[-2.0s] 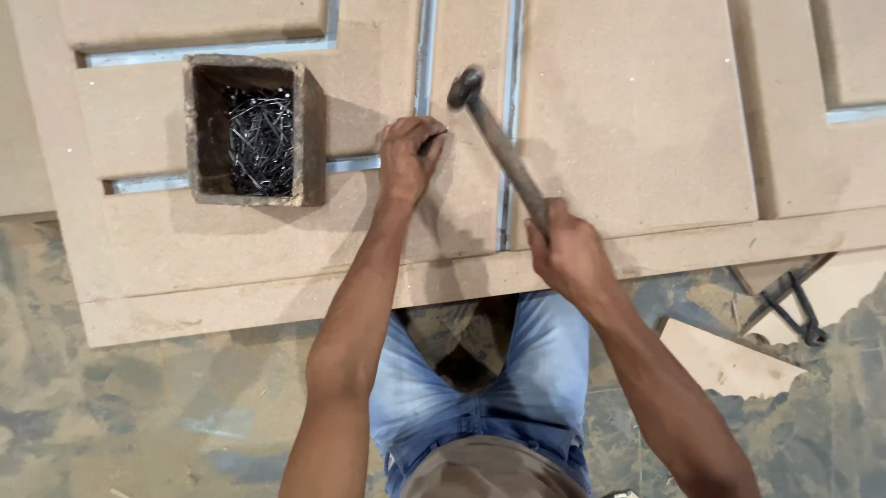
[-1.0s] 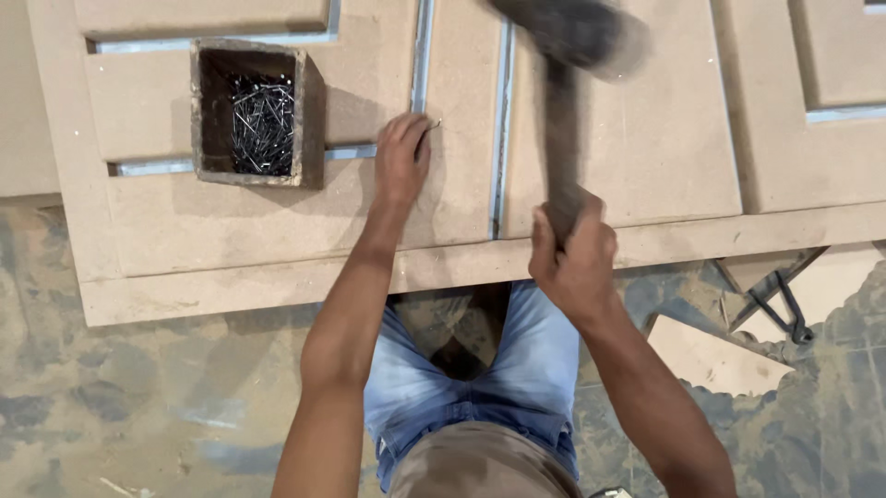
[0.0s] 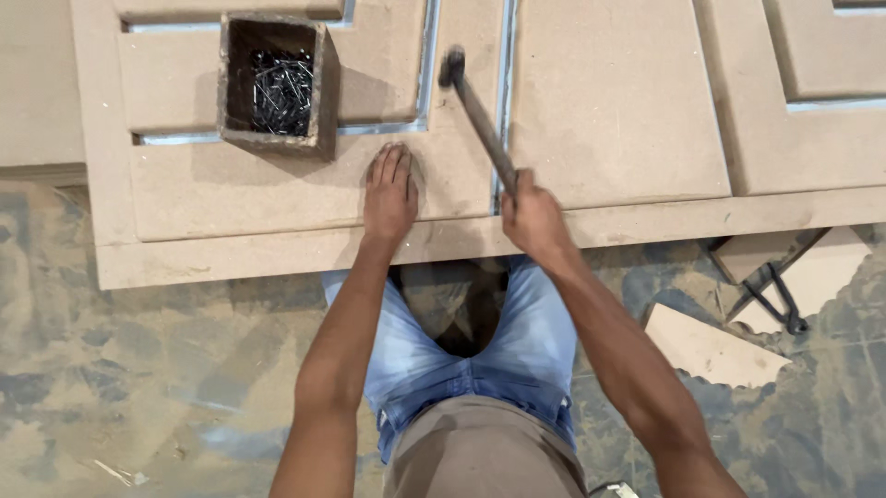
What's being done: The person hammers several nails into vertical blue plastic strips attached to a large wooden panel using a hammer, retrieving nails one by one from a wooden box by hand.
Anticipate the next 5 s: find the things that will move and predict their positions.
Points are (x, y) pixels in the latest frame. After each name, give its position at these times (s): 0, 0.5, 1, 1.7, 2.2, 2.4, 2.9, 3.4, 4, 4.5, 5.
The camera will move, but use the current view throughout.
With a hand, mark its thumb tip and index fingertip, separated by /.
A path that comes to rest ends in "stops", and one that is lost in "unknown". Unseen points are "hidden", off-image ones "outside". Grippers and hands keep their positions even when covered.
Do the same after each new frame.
ball-peen hammer with wooden handle: (480, 122) (627, 123) (480, 141) (524, 124) (511, 107) (506, 101) (512, 105) (542, 92) (542, 86) (534, 75) outside
left hand: (407, 183)/(404, 155) (408, 184)/(406, 155) (408, 183)/(406, 155) (406, 183)/(404, 154) (313, 99)/(299, 70) (280, 102)/(272, 94) (282, 88)/(276, 83) (300, 56)/(303, 55) (443, 12)/(440, 3) (447, 18)/(447, 9) (442, 28)/(442, 17)
right hand: (505, 195)/(521, 176) (516, 184)/(525, 171) (504, 211)/(520, 191) (509, 201)/(528, 188) (504, 184)/(515, 183) (502, 183)/(513, 186) (503, 184)/(510, 188) (517, 161)/(520, 174) (520, 146)/(521, 157) (516, 139)/(525, 140) (528, 83)/(544, 62)

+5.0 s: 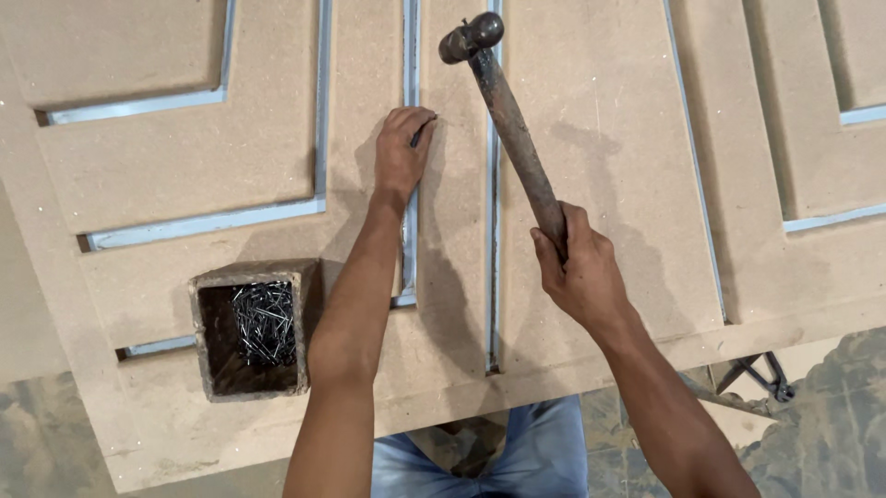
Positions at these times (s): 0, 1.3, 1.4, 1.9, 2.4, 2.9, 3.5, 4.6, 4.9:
ball-peen hammer with wooden handle: (515, 138) (503, 143) (542, 151) (596, 153) (501, 170) (488, 144) (479, 182) (481, 161) (512, 158)
left hand: (432, 126)/(432, 115) (429, 128)/(430, 118) (428, 129)/(429, 119) (402, 187)/(400, 163) (399, 230)/(390, 200) stops
right hand: (538, 236)/(554, 214) (527, 237)/(543, 224) (529, 239)/(548, 228) (535, 234)/(549, 224) (515, 242)/(524, 239) (512, 241)/(525, 228) (505, 236)/(517, 232) (508, 241)/(523, 228) (513, 234)/(529, 220)

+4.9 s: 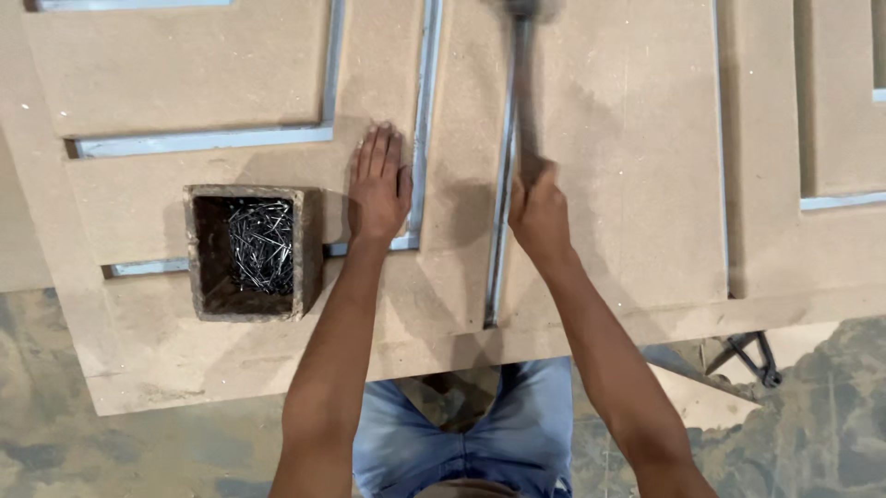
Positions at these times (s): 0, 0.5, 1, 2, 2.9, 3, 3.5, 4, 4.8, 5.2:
ball-peen hammer with wooden handle: (525, 90) (494, 98) (588, 105) (549, 236) (553, 239) (555, 221) (548, 175) (550, 148) (549, 31) (547, 13)
small steel nail: hidden hidden hidden hidden hidden hidden (444, 140) outside outside outside
left hand: (404, 166)/(396, 130) (402, 166)/(394, 130) (388, 170)/(388, 145) (228, 71)/(235, 69) (221, 80)/(231, 77) (253, 105)/(260, 104) (427, 137)/(431, 122) (455, 16)/(456, 3) (462, 16)/(460, 5) (465, 20)/(463, 9)
right hand: (518, 172)/(535, 157) (516, 173)/(530, 169) (545, 181)/(559, 171) (525, 270)/(528, 273) (533, 266)/(532, 268) (533, 254)/(532, 259) (531, 197)/(531, 208) (538, 172)/(534, 181) (548, 106)/(562, 93) (546, 91)/(563, 81)

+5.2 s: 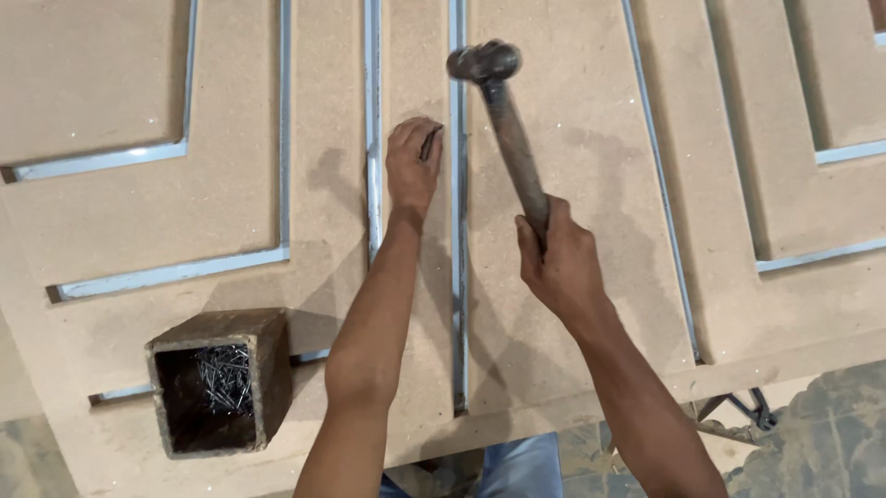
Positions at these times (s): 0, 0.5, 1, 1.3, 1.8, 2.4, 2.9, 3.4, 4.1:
ball-peen hammer with wooden handle: (514, 149) (510, 158) (486, 177) (528, 123) (496, 139) (570, 109) (507, 142) (485, 154) (485, 166)
left hand: (438, 137)/(436, 128) (435, 138)/(432, 129) (433, 142)/(434, 133) (430, 157)/(430, 139) (441, 261)/(433, 225) stops
right hand: (521, 220)/(537, 208) (511, 220)/(530, 210) (508, 225)/(520, 225) (528, 227)/(543, 220) (520, 242)/(535, 231) (529, 215)/(546, 211) (519, 227)/(537, 221) (517, 225)/(528, 226) (510, 228)/(526, 220)

